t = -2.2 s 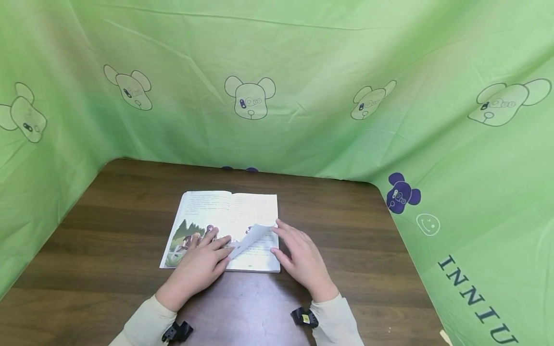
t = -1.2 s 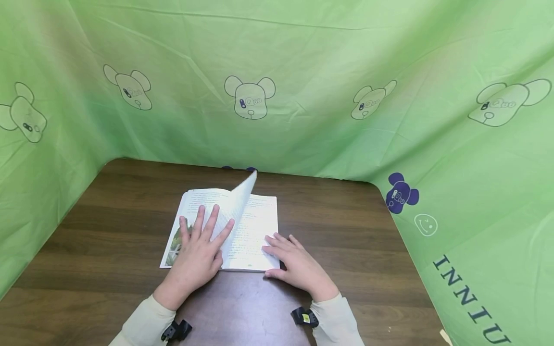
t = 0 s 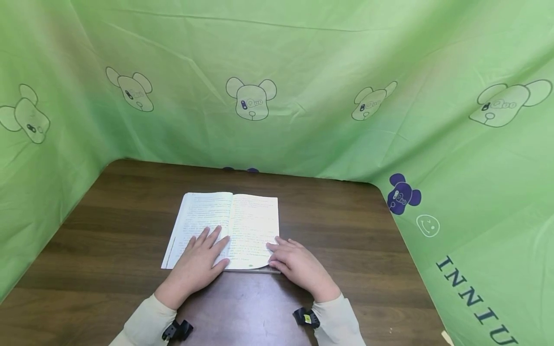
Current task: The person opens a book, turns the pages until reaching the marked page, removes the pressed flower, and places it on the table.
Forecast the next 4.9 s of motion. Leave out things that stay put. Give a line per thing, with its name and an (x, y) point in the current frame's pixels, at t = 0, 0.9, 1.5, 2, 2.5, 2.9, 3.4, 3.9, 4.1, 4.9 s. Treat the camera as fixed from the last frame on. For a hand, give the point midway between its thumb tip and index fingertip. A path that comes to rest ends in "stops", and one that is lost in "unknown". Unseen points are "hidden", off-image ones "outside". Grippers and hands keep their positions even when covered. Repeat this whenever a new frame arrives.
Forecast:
left hand: (243, 249) (250, 261) (248, 255) (244, 240) (240, 234) (243, 238) (242, 238) (240, 245) (241, 247) (251, 262)
right hand: (285, 265) (284, 253) (285, 242) (286, 242) (280, 264) (281, 264) (282, 263) (283, 266) (283, 266) (283, 256)

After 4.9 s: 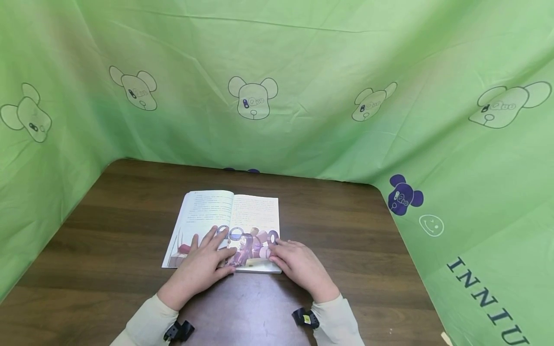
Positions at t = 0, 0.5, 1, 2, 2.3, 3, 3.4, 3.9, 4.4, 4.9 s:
left hand: (251, 260) (250, 258) (245, 243) (238, 240) (239, 244) (241, 246) (246, 252) (251, 258) stops
right hand: (283, 255) (285, 252) (285, 249) (283, 265) (283, 264) (284, 264) (287, 266) (285, 256) (285, 254) (287, 251)

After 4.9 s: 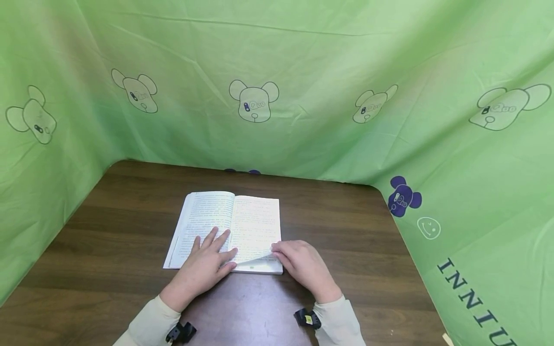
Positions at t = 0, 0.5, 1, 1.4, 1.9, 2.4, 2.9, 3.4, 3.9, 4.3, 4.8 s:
left hand: (251, 258) (249, 252) (242, 238) (243, 240) (242, 243) (241, 246) (240, 246) (241, 249) (252, 262) stops
right hand: (287, 252) (294, 241) (285, 259) (284, 266) (284, 266) (285, 265) (287, 266) (289, 266) (287, 254) (287, 253) (290, 246)

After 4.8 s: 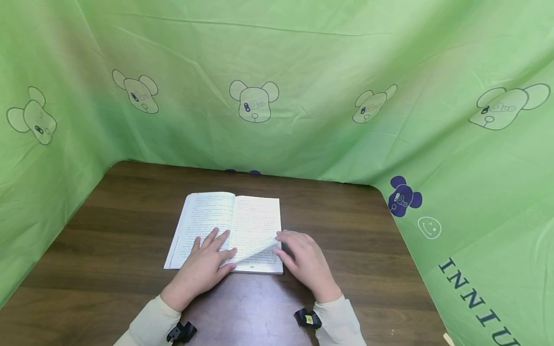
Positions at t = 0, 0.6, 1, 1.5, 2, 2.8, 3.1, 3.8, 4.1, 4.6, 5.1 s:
left hand: (250, 258) (246, 242) (243, 238) (243, 241) (241, 244) (243, 249) (246, 257) (250, 260) (249, 258) (247, 246) (243, 239)
right hand: (289, 245) (291, 248) (282, 266) (283, 266) (284, 264) (289, 263) (286, 256) (287, 253) (291, 247) (292, 246) (285, 259)

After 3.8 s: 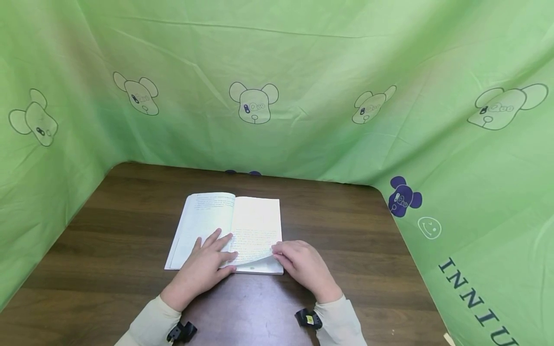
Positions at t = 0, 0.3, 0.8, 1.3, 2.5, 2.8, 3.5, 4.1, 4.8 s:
left hand: (251, 262) (250, 260) (248, 248) (244, 240) (240, 243) (241, 244) (244, 250) (252, 261) (251, 261)
right hand: (287, 254) (291, 248) (293, 247) (285, 260) (285, 265) (286, 266) (288, 269) (286, 257) (288, 253)

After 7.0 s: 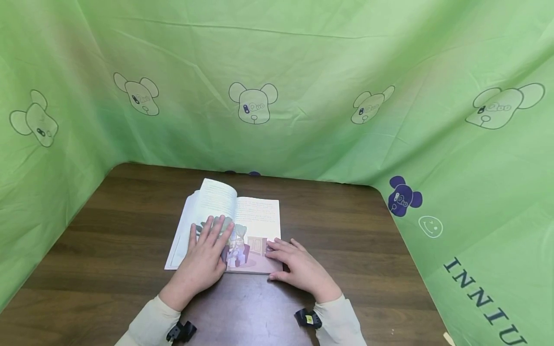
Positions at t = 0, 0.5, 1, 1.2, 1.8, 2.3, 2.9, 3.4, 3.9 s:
left hand: (241, 239) (240, 242) (239, 245) (239, 245) (241, 247) (245, 249) (250, 256) (250, 256) (253, 260)

